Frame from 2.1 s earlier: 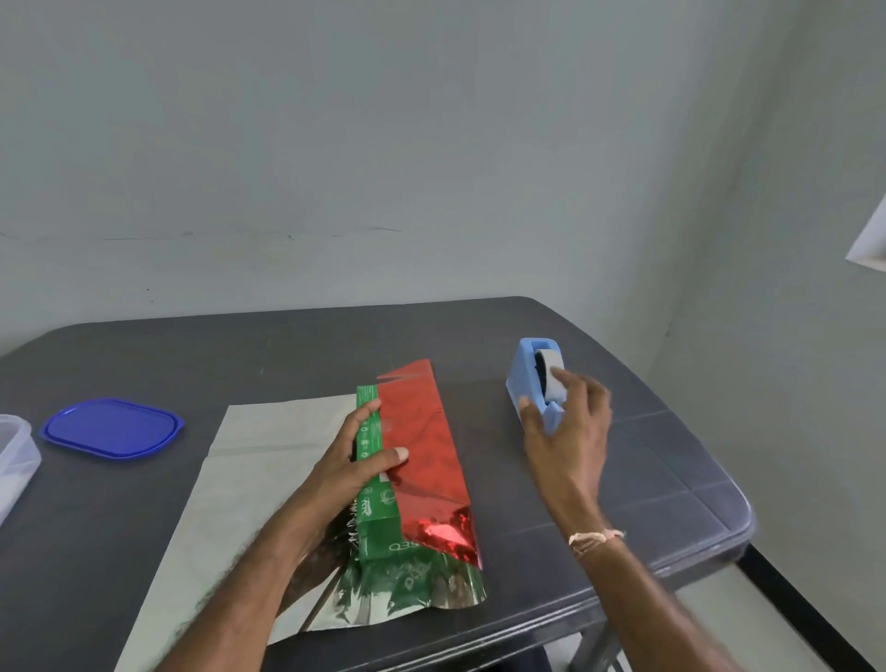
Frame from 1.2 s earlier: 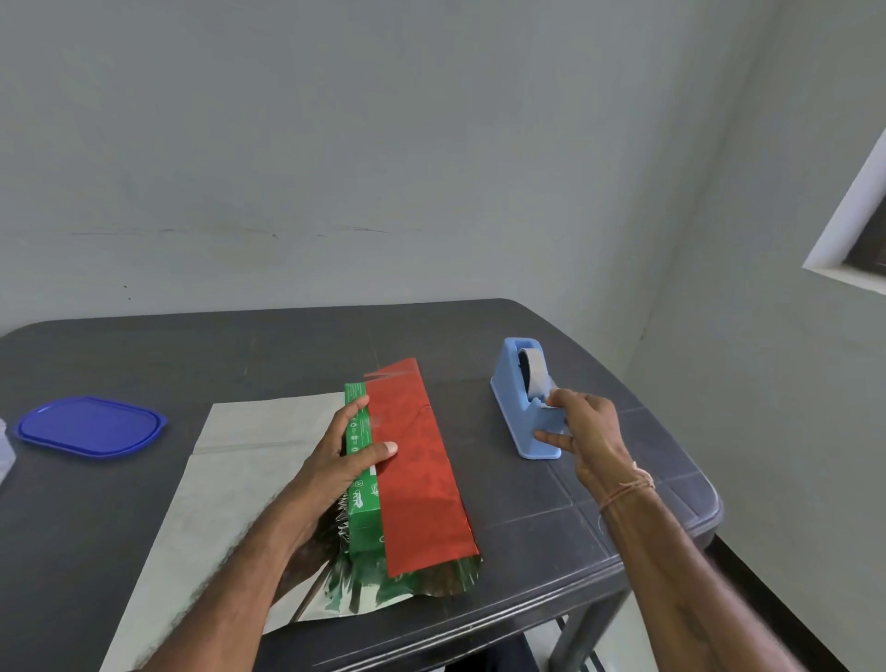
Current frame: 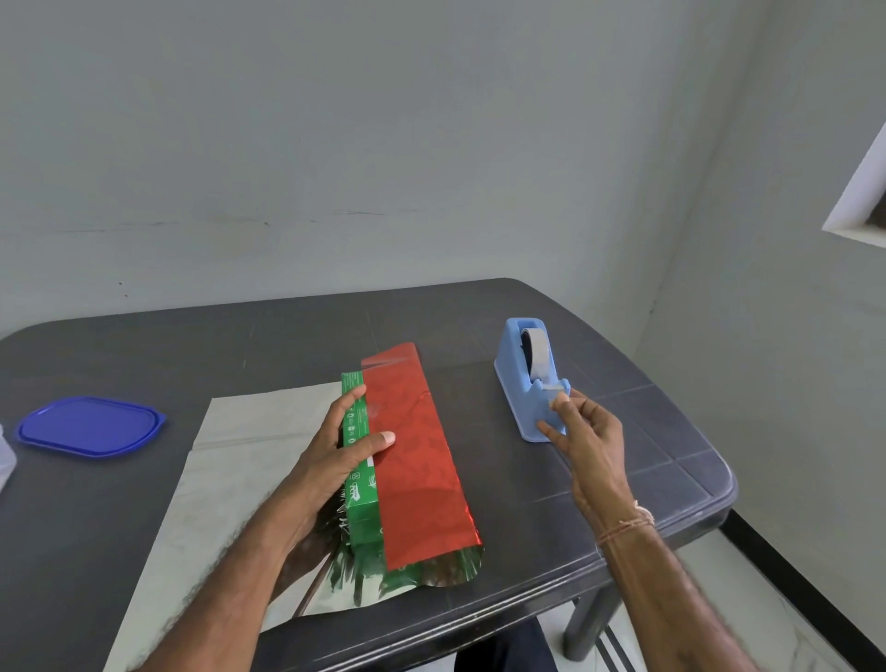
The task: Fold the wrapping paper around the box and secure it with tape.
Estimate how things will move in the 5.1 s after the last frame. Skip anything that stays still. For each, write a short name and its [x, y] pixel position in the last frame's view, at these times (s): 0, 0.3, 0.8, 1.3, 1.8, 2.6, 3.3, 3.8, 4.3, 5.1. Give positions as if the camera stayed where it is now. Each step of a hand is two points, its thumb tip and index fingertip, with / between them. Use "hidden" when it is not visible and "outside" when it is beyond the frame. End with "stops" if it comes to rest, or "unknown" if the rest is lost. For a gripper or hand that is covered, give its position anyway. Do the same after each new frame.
red and silver foil wrapping paper: [339, 488] [339, 488] [339, 481] [336, 483] [343, 482] [341, 479] [337, 478] [338, 474] [335, 466] [335, 466]
piece of clear tape: hidden [554, 401] [484, 399] [388, 365] [369, 377] [364, 376] [373, 342] [364, 334] [357, 351] [354, 354]
left hand: [393, 429]/[367, 382] [393, 428]/[369, 384] [394, 430]/[368, 384] [394, 434]/[369, 388] [395, 435]/[363, 384] [395, 434]/[362, 384] [393, 433]/[362, 383] [384, 414]/[359, 376] [353, 337]/[355, 346] [346, 349]/[349, 351]
right hand: [557, 398]/[547, 409] [546, 406]/[542, 421] [488, 411]/[483, 416] [397, 377]/[394, 377] [376, 378]/[375, 377] [369, 378]/[365, 374] [380, 348]/[371, 346] [373, 360]/[361, 342] [373, 367]/[367, 363] [363, 358]/[364, 359]

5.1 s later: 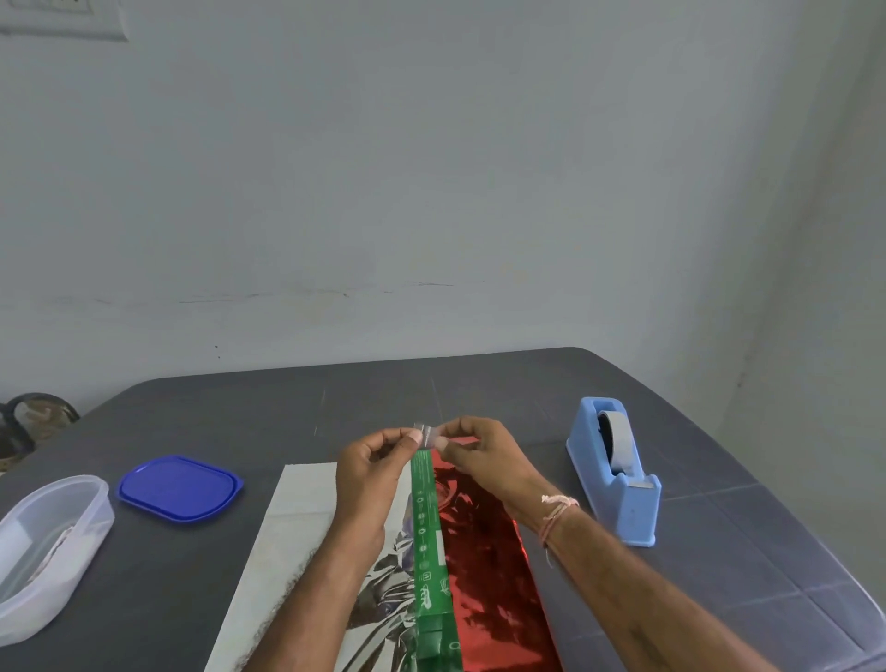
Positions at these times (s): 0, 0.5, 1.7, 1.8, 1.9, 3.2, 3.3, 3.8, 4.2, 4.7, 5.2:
red and silver foil wrapping paper: [401, 561] [401, 561] [467, 559] [469, 560] [470, 560] [456, 558] [453, 558] [453, 553] [456, 550] [456, 568] [410, 597]
piece of clear tape: [426, 436] [445, 445] [435, 452] [435, 453] [436, 452] [434, 458] [434, 457] [436, 456] [434, 454] [442, 463] hidden
left hand: [419, 432]/[422, 435] [436, 444]/[430, 450] [437, 446]/[427, 448] [435, 445]/[426, 447] [430, 443]/[423, 453] [430, 460]/[417, 458] [428, 461]/[419, 459] [432, 456]/[424, 457] [426, 449]/[418, 451] [451, 485]/[446, 466] [476, 554]/[456, 487]
right hand: [435, 440]/[434, 441] [463, 444]/[459, 428] [460, 462]/[442, 457] [459, 464]/[442, 458] [463, 463]/[442, 458] [472, 471]/[441, 455] [472, 469]/[441, 453] [456, 464]/[443, 450] [457, 463]/[444, 450] [465, 482]/[459, 454] [636, 460]/[650, 450]

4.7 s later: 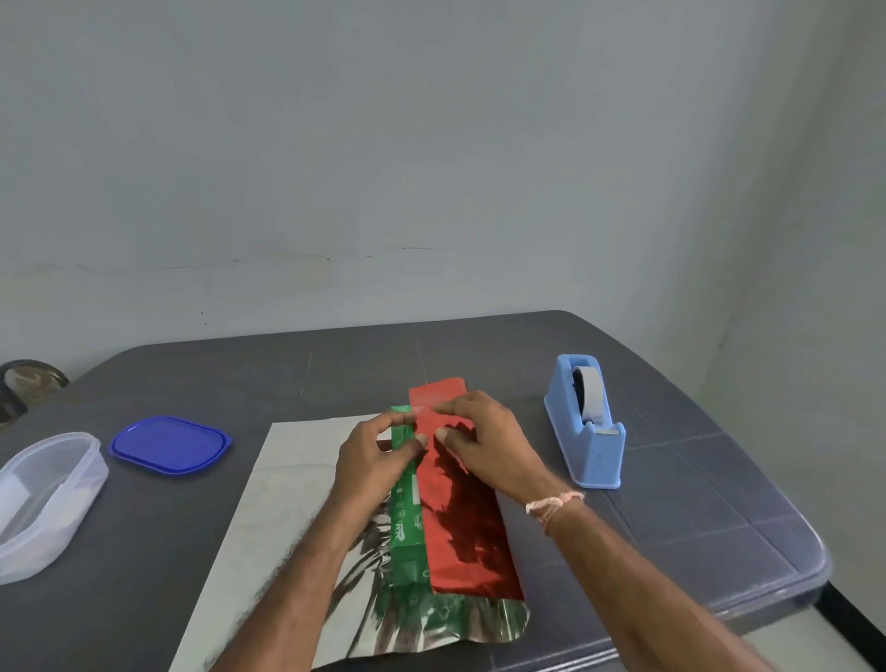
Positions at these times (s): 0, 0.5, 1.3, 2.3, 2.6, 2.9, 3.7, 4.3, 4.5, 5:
red and silver foil wrapping paper: [429, 506] [382, 527] [369, 531] stops
piece of clear tape: hidden hidden hidden hidden hidden hidden hidden [605, 439] [605, 443] [576, 465]
left hand: [427, 434]/[422, 417] [446, 492]/[430, 434] [440, 509]/[425, 447] stops
right hand: [440, 431]/[435, 406] [601, 408]/[616, 400] [597, 419]/[603, 423] [600, 425]/[603, 435] [594, 430]/[606, 438] [593, 436]/[585, 442] [599, 439]/[595, 447] [594, 446]/[597, 462] [595, 446]/[599, 461] [589, 463]/[567, 476]

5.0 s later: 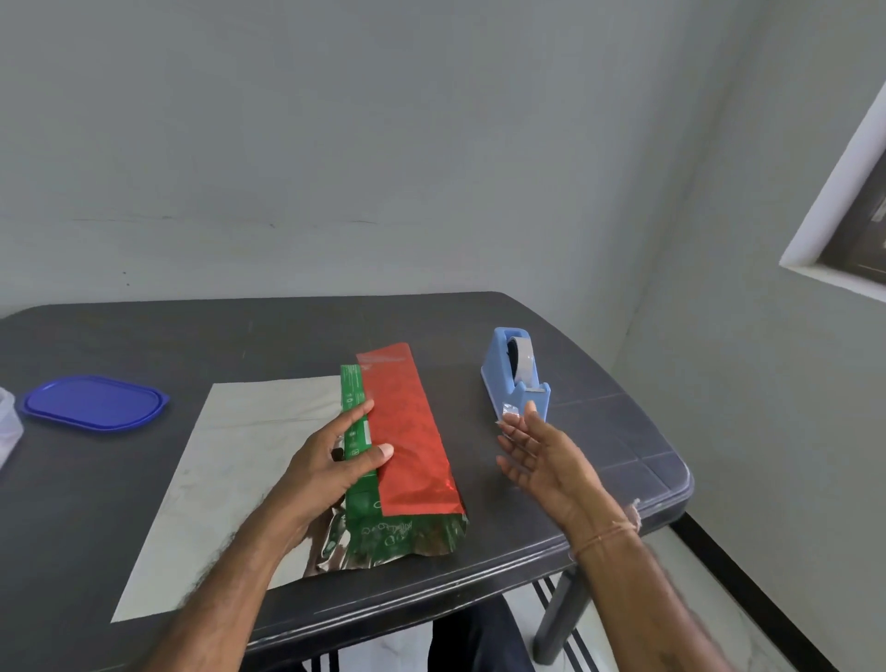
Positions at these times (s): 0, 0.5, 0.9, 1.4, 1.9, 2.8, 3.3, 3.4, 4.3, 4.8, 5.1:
red and silver foil wrapping paper: [330, 464] [347, 464] [347, 464] [347, 464] [347, 464] [339, 466] [333, 464] [335, 464] [321, 464] stops
piece of clear tape: [509, 410] [431, 363] [402, 366] [396, 376] [400, 400] [408, 408] [403, 419] [402, 421] [376, 429] stops
left hand: [395, 444]/[377, 394] [383, 390]/[376, 376] [396, 374]/[394, 373] [383, 389]/[384, 399] [393, 402]/[389, 412] [397, 435]/[387, 411] [401, 434]/[391, 405] [394, 454]/[387, 410] [390, 466]/[379, 415] [385, 467]/[373, 414] [383, 468]/[371, 416]
right hand: [521, 408]/[502, 421] [459, 354]/[422, 374] [435, 346]/[395, 369] [433, 354]/[412, 362] [405, 391]/[408, 397] [419, 395]/[408, 415] [418, 401]/[407, 417] [417, 403]/[407, 419] [385, 441]/[382, 431] [370, 447]/[373, 437] [371, 448]/[373, 436]

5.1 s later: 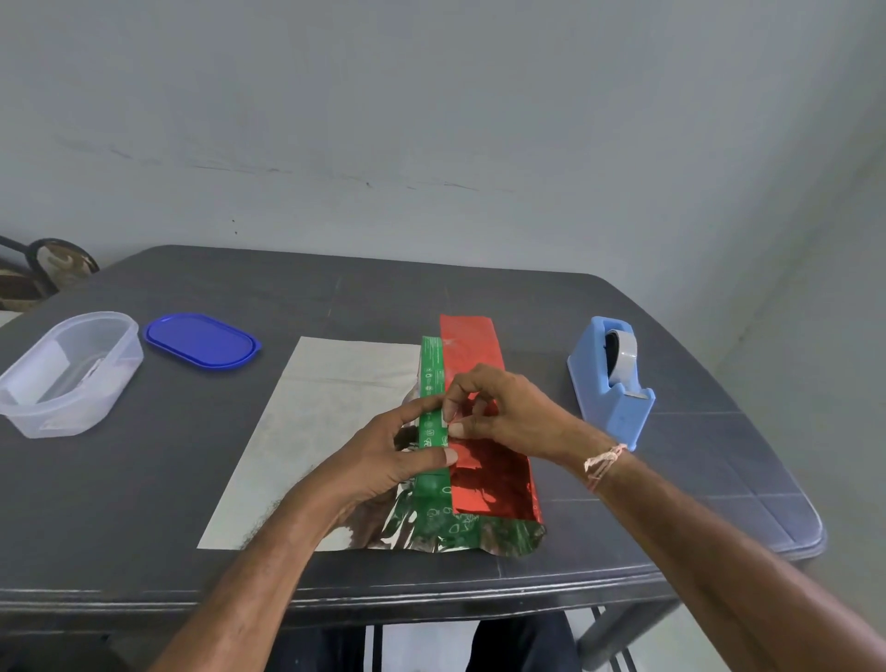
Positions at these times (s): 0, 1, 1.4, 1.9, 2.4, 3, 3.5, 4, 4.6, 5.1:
piece of clear tape: [448, 416] [470, 401] [455, 414] [448, 416] [443, 418] [443, 415] hidden hidden hidden hidden
left hand: [456, 454]/[449, 396] [457, 456]/[457, 398] [455, 457]/[453, 398] [452, 457]/[452, 399] [454, 455]/[451, 396] [454, 453]/[448, 384] [456, 456]/[451, 387] [441, 413]/[427, 374] [321, 415]/[271, 404] [306, 392]/[285, 402]
right hand: [446, 430]/[450, 418] [465, 413]/[470, 407] [459, 430]/[460, 419] [451, 430]/[452, 418] [441, 431]/[438, 407] [438, 406]/[451, 388] [433, 419]/[456, 379] [468, 411]/[481, 402] [448, 410]/[493, 360] [450, 409]/[494, 360]

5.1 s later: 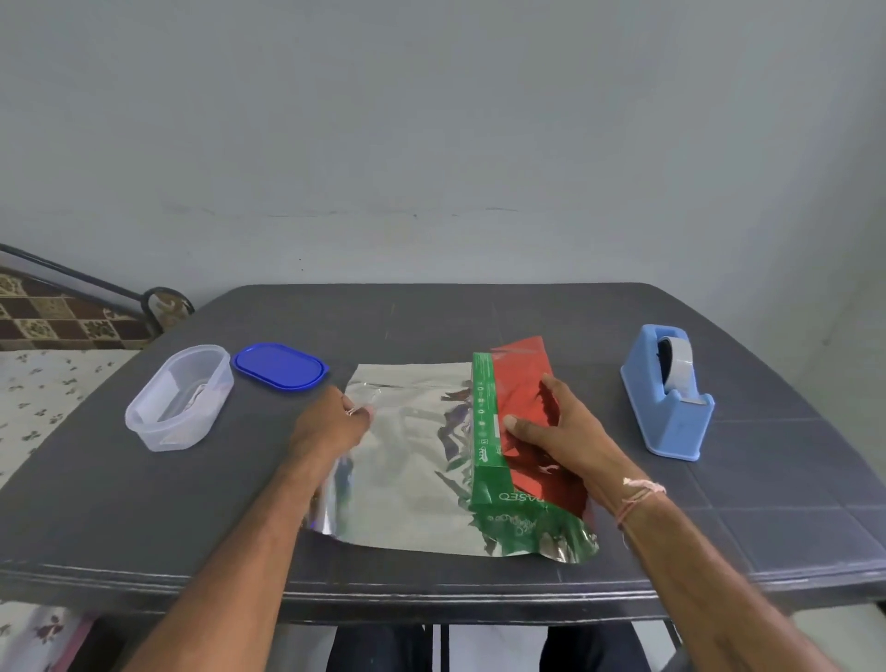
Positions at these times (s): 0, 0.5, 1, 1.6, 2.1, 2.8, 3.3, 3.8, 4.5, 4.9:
red and silver foil wrapping paper: [454, 457] [499, 438] [524, 446] [526, 447] [528, 449] [530, 449] [529, 435] [529, 423] [527, 432] [526, 424]
left hand: [370, 408]/[352, 417] [430, 370]/[434, 331] [544, 385]/[532, 334] [534, 337]/[525, 335] [523, 410]/[509, 368] [459, 349]/[469, 352] [483, 312]/[486, 319] [485, 299]/[489, 297] [517, 393]/[481, 359] [515, 395]/[495, 367]
right hand: [502, 419]/[543, 372] [504, 417]/[543, 370] [555, 372]/[537, 391] [536, 375]/[558, 396] [516, 369]/[535, 386] [521, 362]/[534, 390] [535, 358]/[555, 390] [543, 362]/[561, 388] [530, 342]/[537, 367] [451, 324]/[461, 312]

